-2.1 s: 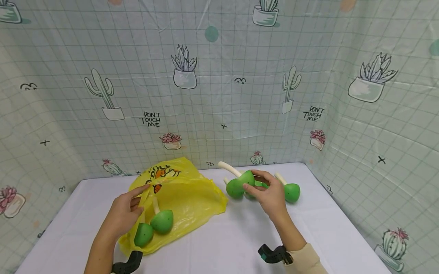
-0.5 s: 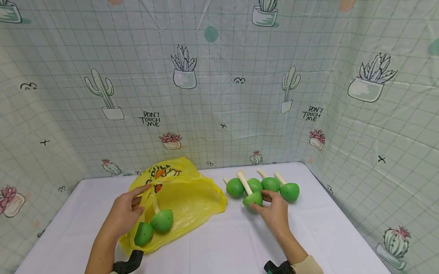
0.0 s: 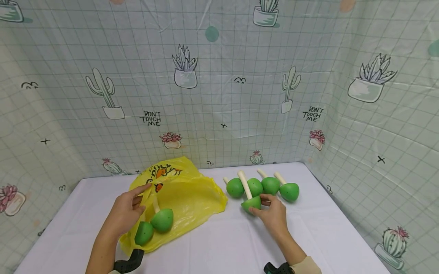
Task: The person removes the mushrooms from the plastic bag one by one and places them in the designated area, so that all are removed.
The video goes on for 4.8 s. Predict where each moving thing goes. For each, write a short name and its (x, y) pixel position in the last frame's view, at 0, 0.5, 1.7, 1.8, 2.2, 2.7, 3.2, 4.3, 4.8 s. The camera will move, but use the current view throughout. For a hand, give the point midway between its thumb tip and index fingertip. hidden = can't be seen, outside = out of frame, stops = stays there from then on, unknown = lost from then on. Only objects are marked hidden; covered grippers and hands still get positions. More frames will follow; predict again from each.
right hand: (257, 201) (256, 203) (254, 191) (251, 189) (240, 186) (224, 187) (205, 194) (176, 209) (172, 213)

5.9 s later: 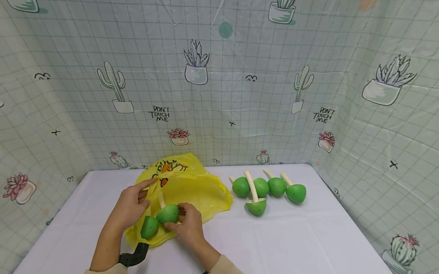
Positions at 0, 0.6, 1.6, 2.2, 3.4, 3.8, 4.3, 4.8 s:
green toy mushroom with white stem: (167, 213) (168, 212) (176, 209) (187, 206) (211, 203) (220, 202) (237, 198) (262, 190)
right hand: (174, 213) (175, 212) (183, 208) (195, 204) (219, 202) (228, 201) (245, 198) (270, 191)

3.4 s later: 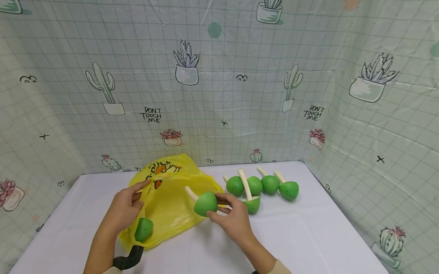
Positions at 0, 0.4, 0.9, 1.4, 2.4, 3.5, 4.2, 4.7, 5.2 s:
green toy mushroom with white stem: (204, 202) (213, 201) (230, 197) (255, 188) (273, 190) (271, 201) stops
right hand: (212, 201) (221, 200) (238, 197) (263, 189) (280, 191) (277, 203) (276, 205) (280, 201) (274, 189)

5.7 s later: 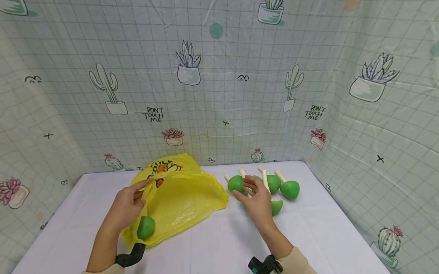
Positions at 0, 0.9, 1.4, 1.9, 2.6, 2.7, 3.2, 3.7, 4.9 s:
green toy mushroom with white stem: (145, 226) (145, 226) (145, 226) (145, 225) (145, 223) (145, 223) (146, 223) (147, 222) (166, 212)
right hand: (240, 183) (182, 200) (161, 213) (149, 220) (147, 224) (147, 224) (146, 225) (150, 223) (172, 211)

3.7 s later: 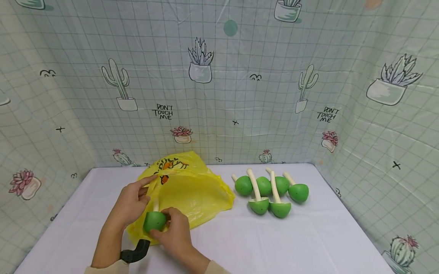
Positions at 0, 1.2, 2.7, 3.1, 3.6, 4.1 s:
green toy mushroom with white stem: (155, 219) (175, 210) (228, 187) (252, 184) (275, 187) (292, 190)
right hand: (158, 221) (180, 210) (235, 190) (259, 188) (281, 189) (297, 194)

